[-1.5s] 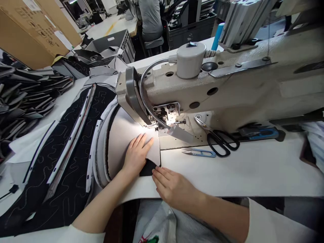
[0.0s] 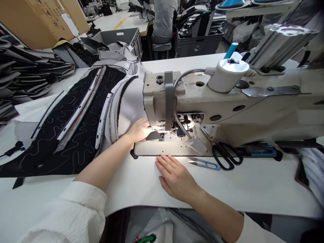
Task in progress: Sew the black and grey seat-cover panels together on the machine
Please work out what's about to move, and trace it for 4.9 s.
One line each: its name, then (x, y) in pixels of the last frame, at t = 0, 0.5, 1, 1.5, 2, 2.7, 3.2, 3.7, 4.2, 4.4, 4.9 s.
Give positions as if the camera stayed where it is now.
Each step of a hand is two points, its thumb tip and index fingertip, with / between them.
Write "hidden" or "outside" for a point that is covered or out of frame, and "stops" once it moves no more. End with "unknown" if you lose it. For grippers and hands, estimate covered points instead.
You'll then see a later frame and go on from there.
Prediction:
black and grey seat cover: (97, 113) (96, 115) (88, 115) (56, 129) (6, 212) outside outside outside outside outside outside
left hand: (154, 129)/(155, 129) (151, 130)/(152, 131) (141, 129)/(142, 114) (70, 153)/(57, 136) outside (80, 163)/(78, 155) (78, 167)/(68, 157) (79, 159)/(81, 148) (66, 176)/(62, 180) (51, 183)/(49, 181) (88, 170)/(77, 174)
right hand: (160, 176)/(155, 163) (160, 177)/(155, 164) (163, 176)/(156, 169) (165, 176)/(156, 169) (146, 184)/(135, 179) (132, 177)/(121, 173) (134, 153)/(129, 156) (91, 129)/(87, 130) (129, 136)/(127, 135) (120, 144)/(119, 143) (51, 140)/(70, 146)

